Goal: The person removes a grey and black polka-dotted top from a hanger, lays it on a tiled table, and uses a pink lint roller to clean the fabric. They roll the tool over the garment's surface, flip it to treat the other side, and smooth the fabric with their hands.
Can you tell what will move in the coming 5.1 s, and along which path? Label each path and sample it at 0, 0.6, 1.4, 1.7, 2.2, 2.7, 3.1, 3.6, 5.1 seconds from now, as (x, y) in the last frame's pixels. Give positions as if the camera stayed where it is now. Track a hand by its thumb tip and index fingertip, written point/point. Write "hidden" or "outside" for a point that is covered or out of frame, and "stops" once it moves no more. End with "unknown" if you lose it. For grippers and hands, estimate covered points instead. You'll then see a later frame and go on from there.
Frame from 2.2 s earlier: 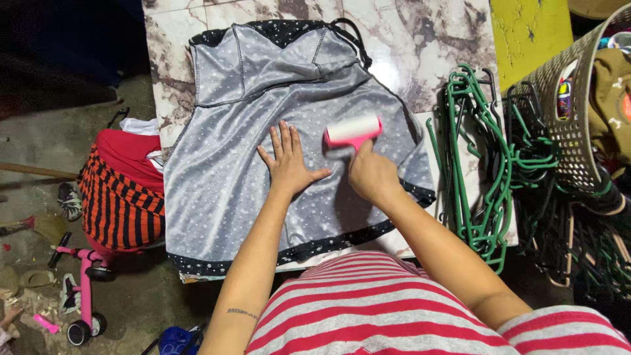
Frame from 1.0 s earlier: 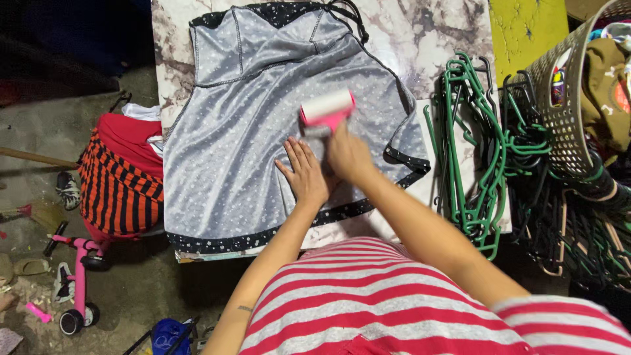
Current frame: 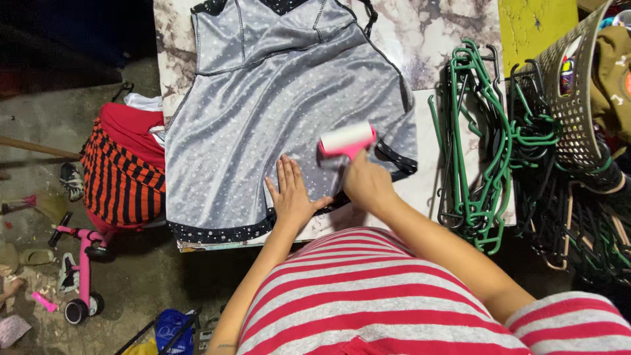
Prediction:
grey and black polka-dotted top: (284, 116) (281, 124) (284, 125) (285, 122) (277, 132) (279, 130) (282, 127) (274, 111) (287, 119)
pink lint roller: (349, 146) (384, 146) (368, 108) (366, 120) (378, 144) (404, 144) (416, 136) (400, 179) (362, 87)
left hand: (333, 201)/(290, 159) (354, 186)/(325, 142) (364, 192)/(326, 143) (361, 187)/(329, 139) (364, 190)/(342, 143) (365, 205)/(354, 152) (365, 132)/(365, 125) (362, 76)/(365, 48) (338, 137)/(319, 107)
right hand: (350, 164)/(360, 159) (383, 166)/(400, 162) (365, 129)/(376, 125) (358, 148)/(365, 150) (376, 162)/(387, 163) (407, 162)/(421, 159) (423, 163)/(432, 161) (398, 195)/(411, 198) (362, 111)/(380, 106)

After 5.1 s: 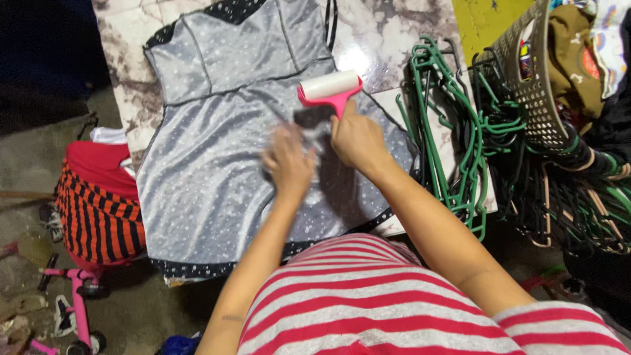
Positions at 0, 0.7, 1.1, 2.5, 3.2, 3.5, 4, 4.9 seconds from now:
grey and black polka-dotted top: (261, 138) (275, 162) (276, 164) (271, 166) (276, 159) (275, 155) (269, 154) (277, 165)
pink lint roller: (332, 95) (314, 98) (301, 62) (221, 83) (203, 118) (184, 127) (177, 120) (330, 77)
left hand: (317, 148)/(293, 121) (320, 150)/(288, 123) (337, 154)/(291, 124) (274, 161)/(226, 149) (264, 167)/(225, 151) (256, 176)/(210, 155) (254, 171)/(206, 155) (214, 163)/(210, 165)
right hand: (336, 120)/(353, 112) (326, 122)/(340, 116) (311, 89)/(322, 74) (235, 100)/(248, 91) (220, 134)/(229, 125) (205, 144)/(216, 135) (201, 138)/(211, 129) (334, 103)/(353, 94)

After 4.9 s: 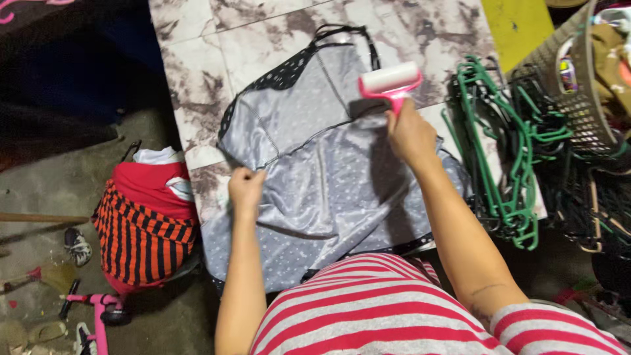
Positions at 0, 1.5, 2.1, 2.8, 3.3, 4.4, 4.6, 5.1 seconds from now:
grey and black polka-dotted top: (320, 173) (370, 169) (332, 165) (345, 172) (339, 155) (315, 142) (317, 130) (317, 121)
pink lint roller: (391, 87) (436, 72) stops
left hand: (261, 169)/(255, 172) (291, 159)/(308, 151) (286, 152)/(269, 162) (318, 172)/(312, 171) (284, 130)/(275, 127) (239, 107)/(222, 109) (243, 130)/(230, 131) (282, 159)/(273, 162)
right hand: (388, 113)/(405, 104) (432, 136)/(423, 104) (380, 128)/(381, 108) (356, 117)/(341, 101) (354, 81)/(360, 74) (376, 66)/(373, 43) (367, 115)/(383, 87) (355, 159)/(344, 154)

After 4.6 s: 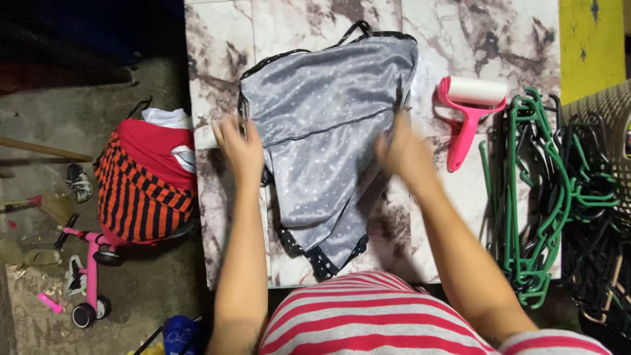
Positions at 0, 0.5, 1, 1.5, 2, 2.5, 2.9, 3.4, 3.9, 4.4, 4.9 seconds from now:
grey and black polka-dotted top: (325, 138) (329, 127) (350, 132) (348, 128) (350, 136) (344, 155) (342, 170) (322, 130) (313, 89) (318, 111) (305, 146)
left hand: (250, 122)/(236, 120) (286, 156)/(276, 157) (238, 145)/(245, 142) (300, 152)/(288, 147) (279, 158)/(270, 162) (272, 221)/(255, 208) (267, 225)/(243, 209) (310, 137)/(281, 106) (313, 154)/(275, 133) (304, 205)/(266, 181) (319, 212)/(307, 184)
right hand: (382, 134)/(405, 107) (358, 176)/(348, 168) (449, 170)/(456, 157) (353, 200)/(345, 175) (387, 180)/(393, 178) (369, 208)/(378, 198) (342, 160)/(332, 134) (330, 110)/(346, 75) (339, 128)/(345, 96) (392, 155)/(400, 133) (413, 212)/(421, 201)

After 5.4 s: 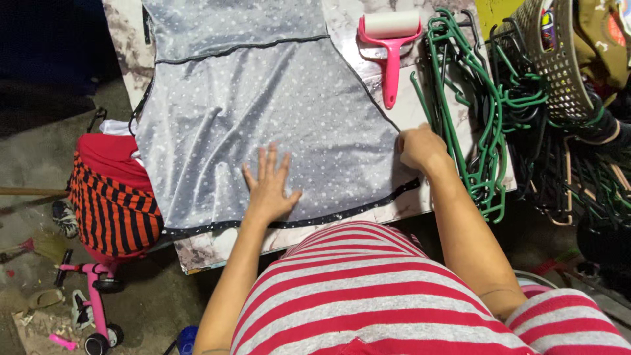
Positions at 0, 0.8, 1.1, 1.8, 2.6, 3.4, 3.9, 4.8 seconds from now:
pink lint roller: (391, 41) (381, 106) (379, 121) (369, 159) (366, 174) (324, 91) (325, 75) (329, 154)
left hand: (303, 194)/(288, 154) (380, 207)/(377, 174) (387, 192)/(389, 169) (382, 225)/(384, 212) (362, 239)/(366, 218) (379, 233)/(382, 223) (357, 208)/(360, 183) (326, 206)/(320, 186)
right hand: (408, 147)/(402, 142) (394, 139)/(406, 131) (391, 154)/(403, 142) (379, 183)/(401, 158) (368, 195)/(381, 194) (325, 113)/(335, 107) (325, 97)/(338, 88) (324, 171)/(332, 169)

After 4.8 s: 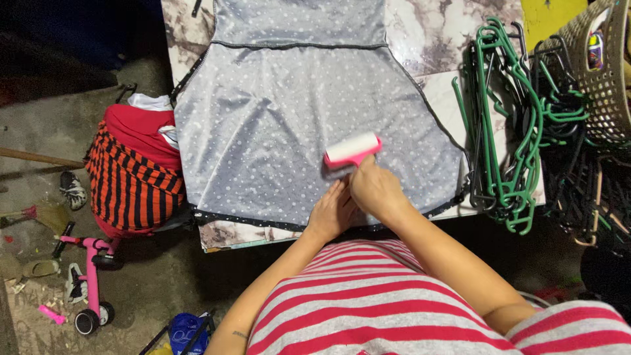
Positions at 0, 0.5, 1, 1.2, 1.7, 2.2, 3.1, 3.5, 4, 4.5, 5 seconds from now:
grey and black polka-dotted top: (308, 99) (309, 99) (303, 104) (303, 101) (301, 104) (311, 111) (301, 108) (300, 111) (304, 110) (295, 105) (295, 106)
pink lint roller: (354, 155) (363, 175) (341, 175) (323, 159) (328, 175) (311, 96) (297, 102) (279, 65) (254, 75) (249, 95) (239, 117)
left hand: (354, 204)/(349, 184) (357, 220)/(360, 208) (354, 227)/(352, 220) (359, 227)/(358, 218) (309, 196)/(273, 170) (323, 205)/(279, 174) (334, 194)/(301, 150) (346, 199)/(325, 158) (347, 191)/(348, 160) (293, 173)/(262, 149) (301, 177)/(283, 153)
right hand: (355, 170)/(361, 168) (365, 187)/(371, 187) (348, 193)/(354, 188) (330, 183)/(330, 171) (331, 195)/(348, 191) (310, 114)/(321, 108) (300, 120)/(302, 115) (280, 83)/(296, 82) (259, 97)/(276, 87) (253, 112)/(264, 105) (246, 137)/(258, 126)

